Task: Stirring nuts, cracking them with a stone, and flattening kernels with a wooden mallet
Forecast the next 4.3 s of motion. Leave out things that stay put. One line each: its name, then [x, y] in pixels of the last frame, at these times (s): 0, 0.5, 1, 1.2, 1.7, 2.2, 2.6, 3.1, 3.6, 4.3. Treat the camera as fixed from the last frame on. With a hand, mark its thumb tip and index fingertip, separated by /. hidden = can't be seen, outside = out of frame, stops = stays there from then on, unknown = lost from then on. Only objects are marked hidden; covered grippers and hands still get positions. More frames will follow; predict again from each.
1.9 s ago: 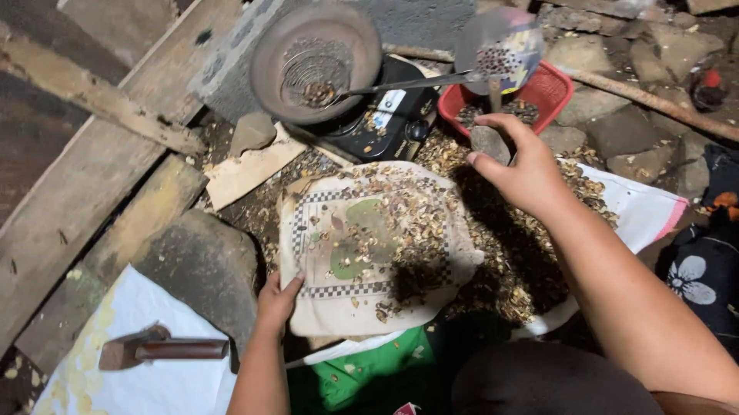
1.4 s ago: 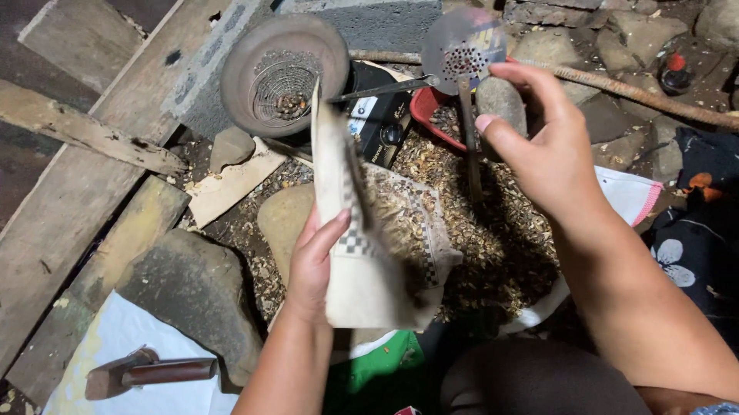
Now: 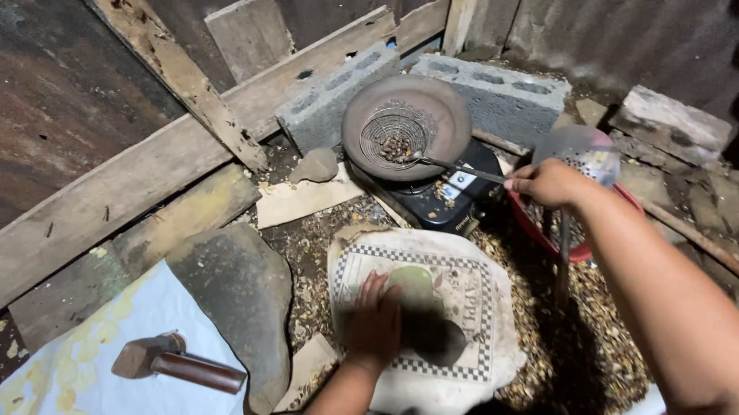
round grey stone: [440, 342] [440, 342] [440, 342] [440, 342] [440, 342] [446, 324] [426, 300] [413, 292] [397, 302] [398, 309]
handful of roasted nuts: hidden hidden [387, 139] [383, 143] [362, 234] [380, 280] [393, 311] [389, 320] [386, 329] [381, 329]
left hand: [398, 307]/[399, 291] [397, 309]/[396, 284] [395, 310]/[401, 293] [395, 306]/[401, 290] [366, 258]/[385, 252] [411, 307]/[409, 301] [409, 313]/[404, 305] [394, 309]/[391, 304] [397, 313]/[391, 302] [391, 317]/[382, 307]
right hand: [512, 186]/[514, 195] [520, 175]/[525, 178] [391, 142]/[408, 128] [394, 149]/[398, 141] [403, 235]/[385, 231] [453, 343]/[442, 310] [432, 316]/[429, 284] [414, 305]/[416, 277] [411, 313]/[401, 283] [413, 324]/[403, 291]

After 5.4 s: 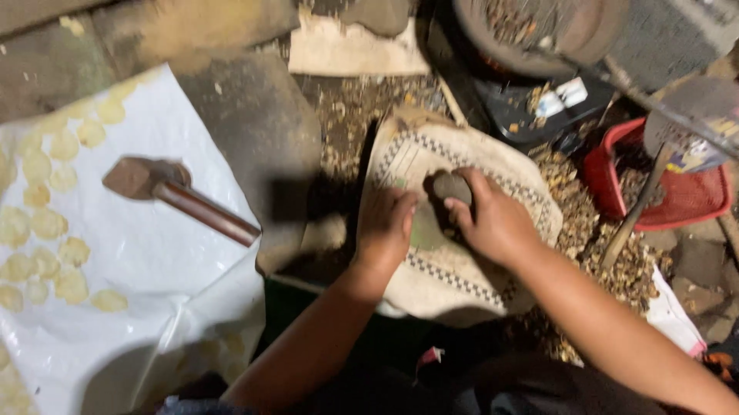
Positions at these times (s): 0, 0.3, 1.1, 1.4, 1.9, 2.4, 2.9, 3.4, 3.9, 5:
round grey stone: [451, 188] [436, 208] [446, 203] [456, 196] [443, 179] [498, 193] [532, 212] stops
left hand: [416, 212]/[416, 200] [417, 211]/[413, 206] [416, 203]/[413, 197] [416, 210]/[407, 187] [416, 214]/[408, 182] [413, 214]/[409, 184] [410, 212]/[408, 185] [431, 223]/[407, 186] [440, 229]/[424, 190] [415, 216]/[424, 191]
right hand: [452, 201]/[456, 170] [442, 229]/[440, 198] [444, 216]/[451, 188] [452, 218]/[450, 183] [440, 200]/[446, 173] [487, 212]/[492, 177] [456, 231]/[459, 222] [470, 238]/[467, 233] [476, 245]/[481, 233] [481, 259]/[483, 247]

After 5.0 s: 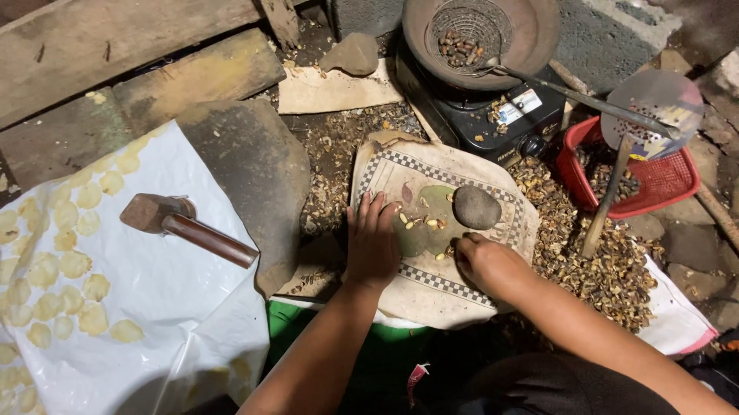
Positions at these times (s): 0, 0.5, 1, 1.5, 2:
right hand: [459, 264]/[461, 253] [437, 232]/[435, 224] [439, 237]/[436, 224] [424, 217]/[420, 211] [430, 227]/[426, 220]

